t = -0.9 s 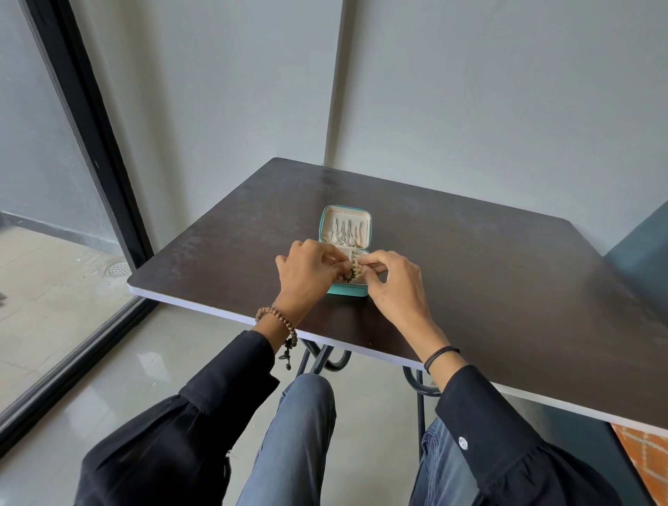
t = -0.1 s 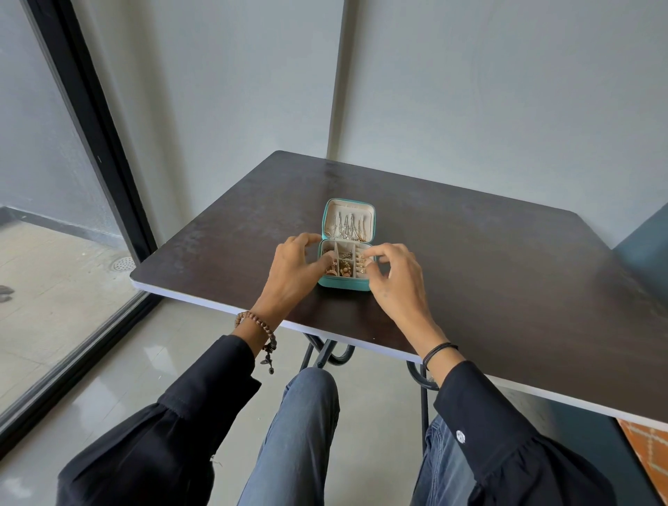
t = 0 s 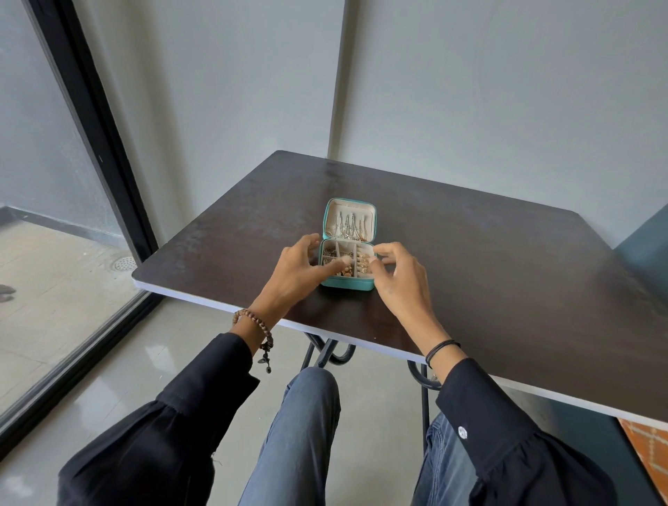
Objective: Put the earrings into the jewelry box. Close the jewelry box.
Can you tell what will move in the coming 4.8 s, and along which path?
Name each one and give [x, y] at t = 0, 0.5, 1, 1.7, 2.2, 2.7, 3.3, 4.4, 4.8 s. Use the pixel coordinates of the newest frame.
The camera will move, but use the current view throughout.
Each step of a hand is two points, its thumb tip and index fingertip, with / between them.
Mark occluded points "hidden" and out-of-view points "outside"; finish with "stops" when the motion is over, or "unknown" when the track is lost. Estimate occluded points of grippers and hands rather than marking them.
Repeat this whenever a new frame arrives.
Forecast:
teal jewelry box: [349, 252] [364, 255] [430, 279] [443, 284] [446, 281] [447, 294] [441, 294] [453, 293] [452, 293]
left hand: [345, 264]/[323, 240] [371, 292]/[354, 247] [441, 319]/[411, 265] [443, 323]/[416, 262] [445, 323]/[417, 262] [444, 323]/[413, 259] [435, 326]/[403, 255] [434, 320]/[376, 243] [423, 312]/[429, 259]
right hand: [374, 259]/[373, 250] [393, 256]/[393, 250] [465, 287]/[463, 278] [473, 258]/[467, 262] [501, 250]/[479, 255] [478, 267]/[480, 266] [409, 255]/[431, 273] [409, 272]/[407, 272] [434, 326]/[419, 314]

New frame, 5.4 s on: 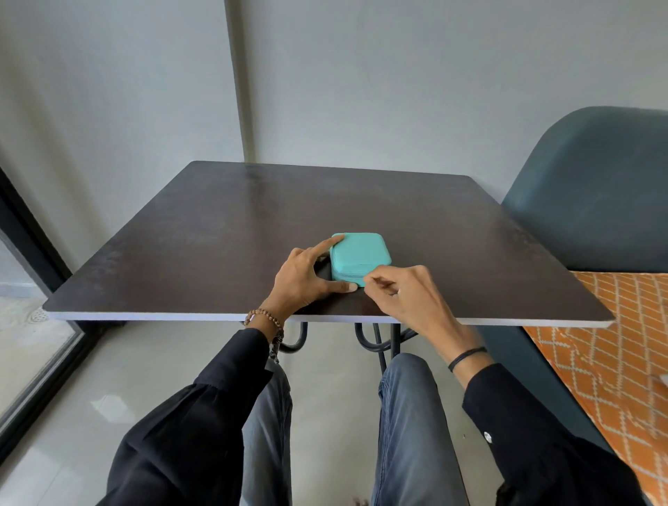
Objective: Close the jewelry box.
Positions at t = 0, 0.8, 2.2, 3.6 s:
teal jewelry box: [360, 259] [361, 256] [359, 258] [248, 172]
left hand: [362, 286]/[345, 233] [356, 277]/[338, 234] [357, 277]/[334, 241] [240, 182]/[234, 170]
right hand: [369, 283]/[368, 283] [396, 272]/[396, 266] [389, 240]/[391, 253] [264, 178]/[259, 176]

